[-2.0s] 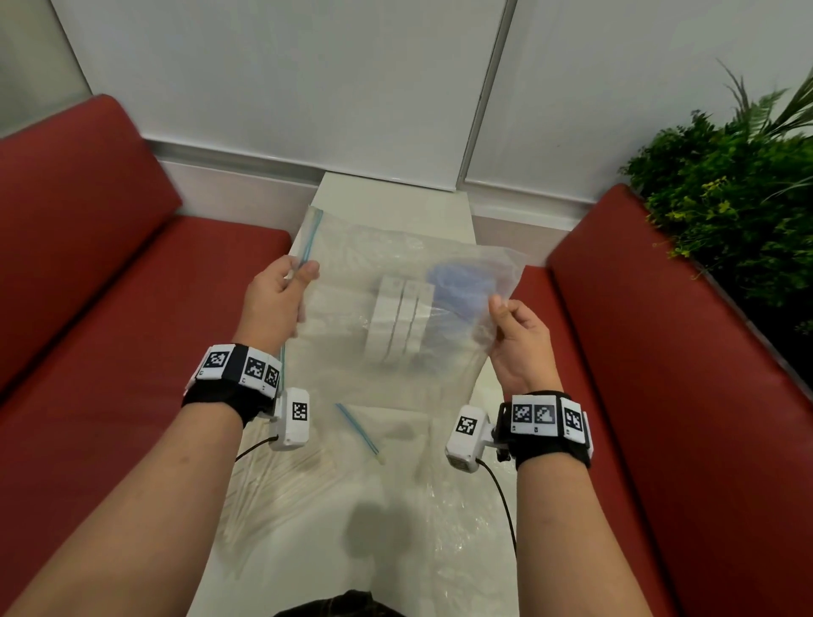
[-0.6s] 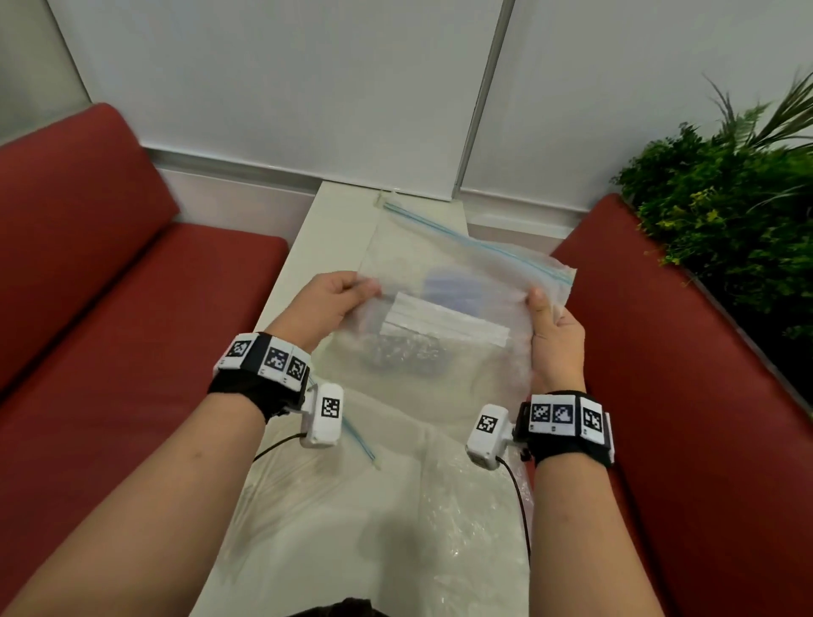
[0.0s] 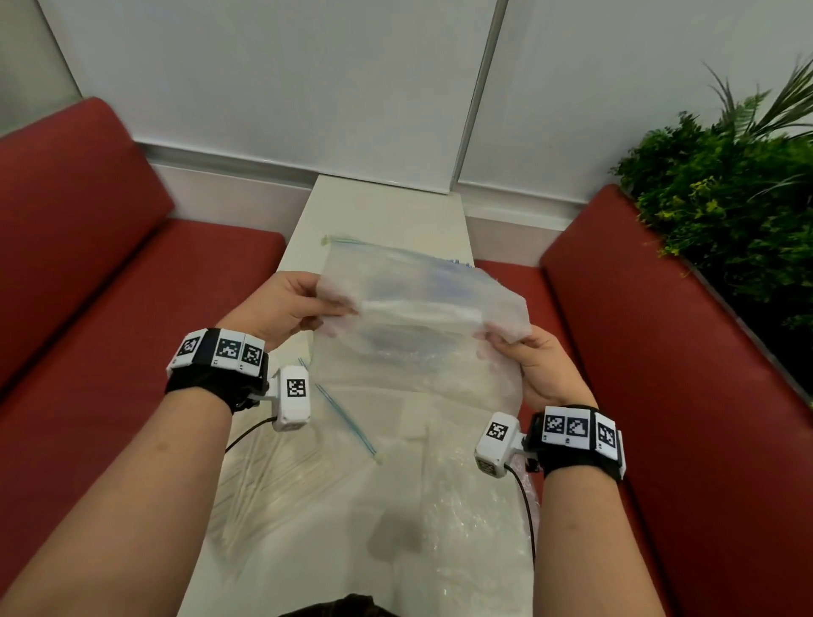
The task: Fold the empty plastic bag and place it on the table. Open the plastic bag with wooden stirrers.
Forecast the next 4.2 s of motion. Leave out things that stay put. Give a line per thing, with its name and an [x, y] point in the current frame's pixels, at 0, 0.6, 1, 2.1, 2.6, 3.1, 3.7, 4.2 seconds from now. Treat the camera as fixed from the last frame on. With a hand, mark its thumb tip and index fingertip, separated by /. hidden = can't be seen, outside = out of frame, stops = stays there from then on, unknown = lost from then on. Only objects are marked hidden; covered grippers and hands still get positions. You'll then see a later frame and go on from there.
empty clear zip bag: [419, 321] [408, 341] [380, 365] [490, 497] [498, 484] [464, 454] stops
zip bag of wooden stirrers: [282, 473] [282, 473] [282, 473] [282, 473] [282, 473] [262, 415] [258, 407] [275, 393]
left hand: [345, 310]/[351, 298] [326, 254]/[368, 300] [376, 323]/[379, 317] [462, 491]/[436, 468] [413, 436]/[409, 453] [297, 436]/[296, 421] [301, 398]/[297, 407] [291, 372]/[297, 379]
right hand: [490, 341]/[487, 326] [505, 365]/[502, 366] [470, 349]/[493, 292] [447, 505]/[480, 446] [432, 456]/[459, 454] [333, 423]/[348, 411] [295, 412]/[291, 419] [310, 377]/[306, 380]

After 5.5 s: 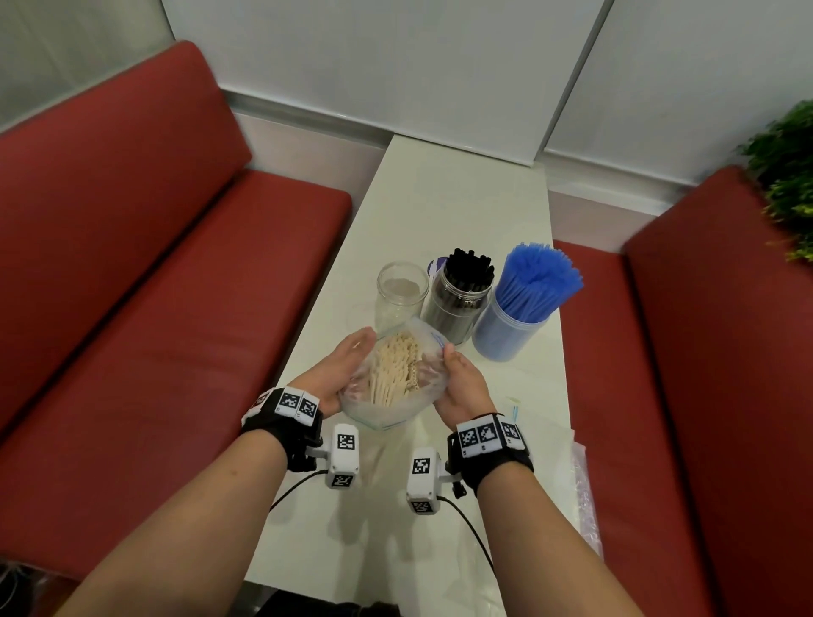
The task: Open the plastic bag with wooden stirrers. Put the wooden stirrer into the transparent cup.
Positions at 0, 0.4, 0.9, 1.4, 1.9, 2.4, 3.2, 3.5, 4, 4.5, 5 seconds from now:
zip bag of wooden stirrers: [394, 374] [385, 383] [381, 376] [394, 362] [409, 366] [410, 361] [399, 375] [389, 365] [381, 368] stops
bunch of wooden stirrers: hidden hidden hidden hidden hidden hidden hidden hidden [410, 384] [421, 335] [432, 333]
left hand: [374, 326]/[386, 340] [376, 320]/[385, 361] [369, 319]/[379, 357] [384, 347]/[377, 339] [363, 361]/[372, 366] [382, 357]/[388, 356] [380, 350]/[392, 373] [368, 343]/[379, 361] [366, 342]/[380, 360] [360, 338]/[367, 356] [360, 339]/[365, 360]
right hand: [443, 349]/[431, 357] [421, 338]/[406, 341] [394, 327]/[406, 317] [451, 341]/[441, 351] [440, 364]/[429, 362] [441, 352]/[412, 356] [420, 401]/[421, 377] [399, 393]/[432, 343] [403, 387]/[402, 366] [418, 335]/[419, 330] [428, 329]/[425, 328]

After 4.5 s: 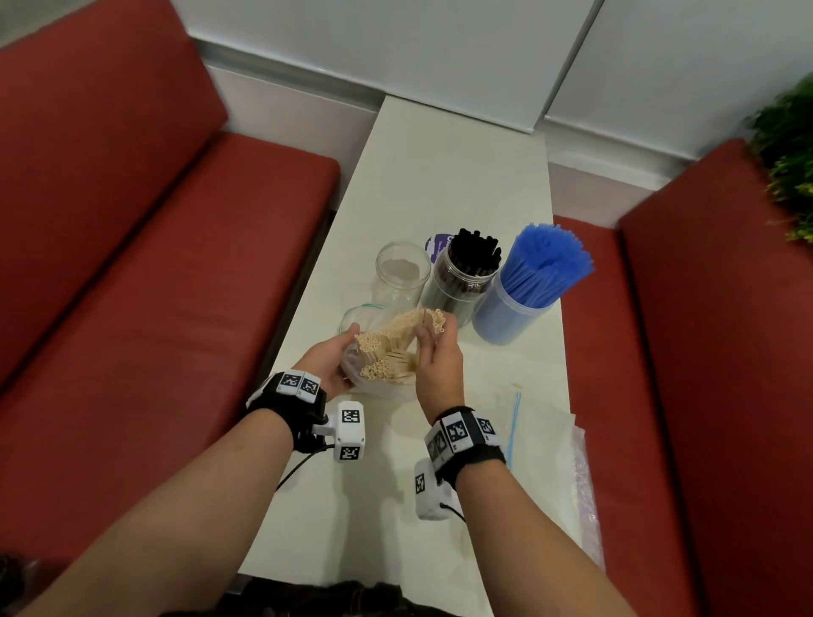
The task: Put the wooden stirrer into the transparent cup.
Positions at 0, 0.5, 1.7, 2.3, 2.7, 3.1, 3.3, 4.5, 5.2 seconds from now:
bunch of wooden stirrers: [427, 324] [438, 322] [415, 249] [395, 264] [395, 264] [395, 264] [395, 264] [395, 264] hidden
bunch of wooden stirrers: hidden hidden hidden hidden hidden [415, 335] [416, 327] [463, 224] [404, 254]
right hand: [424, 325]/[424, 319] [435, 319]/[432, 317] [411, 231]/[414, 221] [449, 320]/[443, 292] [398, 349]/[410, 318] [409, 336]/[413, 328] [414, 321]/[415, 309] [467, 191]/[464, 179] [411, 232]/[412, 224]

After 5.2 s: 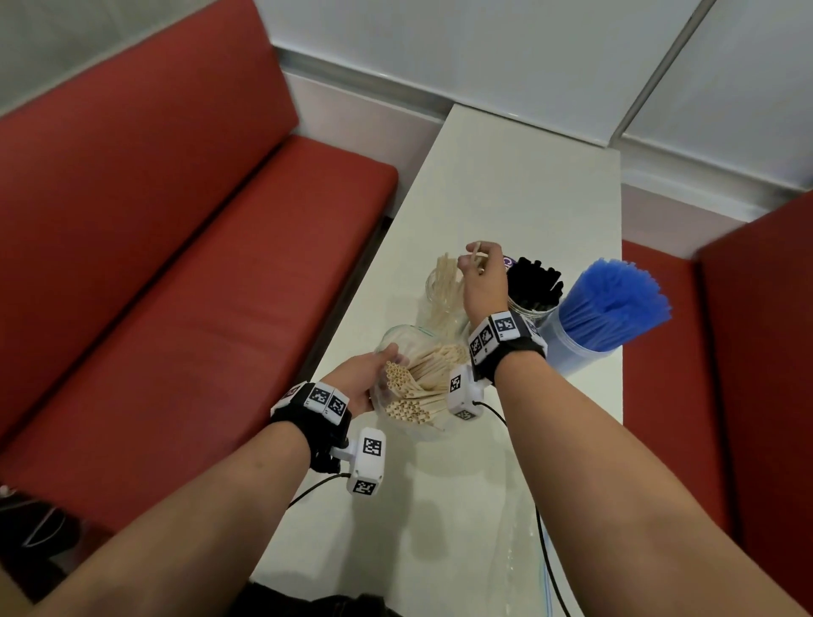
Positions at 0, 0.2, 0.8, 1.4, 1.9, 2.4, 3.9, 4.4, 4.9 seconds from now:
bunch of wooden stirrers: hidden hidden hidden hidden [431, 379] [445, 363] [482, 255] [444, 286] hidden
right hand: [467, 258]/[469, 249] [464, 264]/[466, 244] [496, 348]/[498, 336] [431, 368]/[444, 343] [412, 387]/[419, 375] [451, 360]/[450, 352] [494, 233]/[490, 229] [451, 279]/[448, 261] [439, 293]/[447, 269]

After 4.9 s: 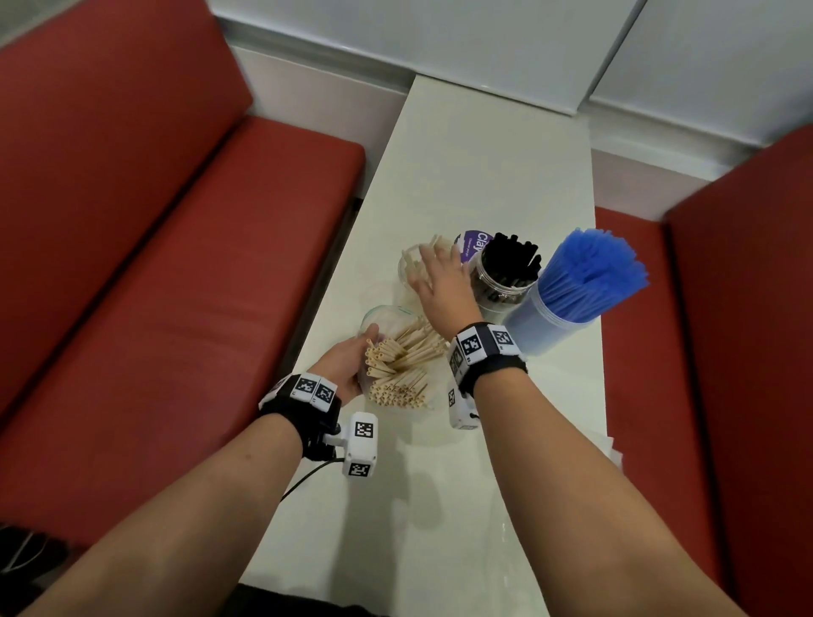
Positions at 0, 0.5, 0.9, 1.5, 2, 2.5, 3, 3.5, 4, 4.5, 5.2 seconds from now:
bunch of wooden stirrers: hidden hidden [424, 346] [430, 338] [444, 271] [439, 245] hidden hidden hidden hidden hidden
bunch of wooden stirrers: hidden hidden hidden hidden hidden hidden hidden [423, 329] [421, 332] [436, 312] [463, 226]
right hand: [416, 276]/[423, 250] [431, 345]/[457, 337] [406, 353]/[416, 343] [434, 326]/[436, 317] [452, 245]/[440, 242] [443, 229]/[440, 225] [419, 276]/[413, 249] [411, 343]/[421, 341] [420, 328]/[419, 332] [457, 289]/[448, 286] [489, 203]/[484, 196]

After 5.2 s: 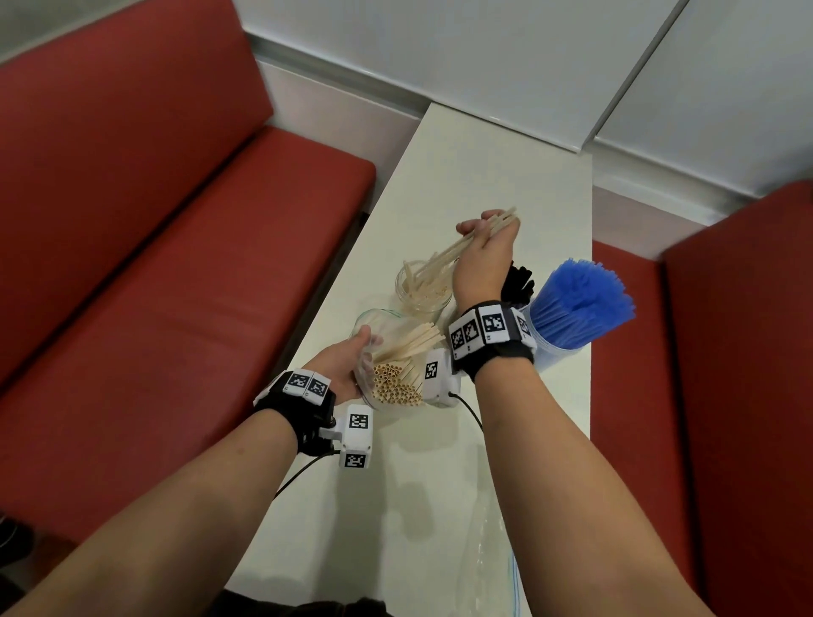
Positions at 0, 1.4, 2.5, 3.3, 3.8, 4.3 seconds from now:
zip bag of wooden stirrers: [398, 364] [391, 364] [392, 385] [384, 376] [385, 373] [391, 371]
bunch of wooden stirrers: hidden hidden [420, 361] [418, 345] [408, 341] [463, 241]
left hand: [367, 327]/[382, 343] [367, 328]/[382, 345] [380, 352]/[393, 369] [374, 344]/[393, 363] [365, 338]/[378, 352] [367, 340]/[375, 356]
right hand: [486, 228]/[481, 220] [424, 284]/[430, 259] [408, 353]/[414, 363] [388, 355]/[397, 348] [420, 307]/[401, 327] [472, 210]/[469, 205]

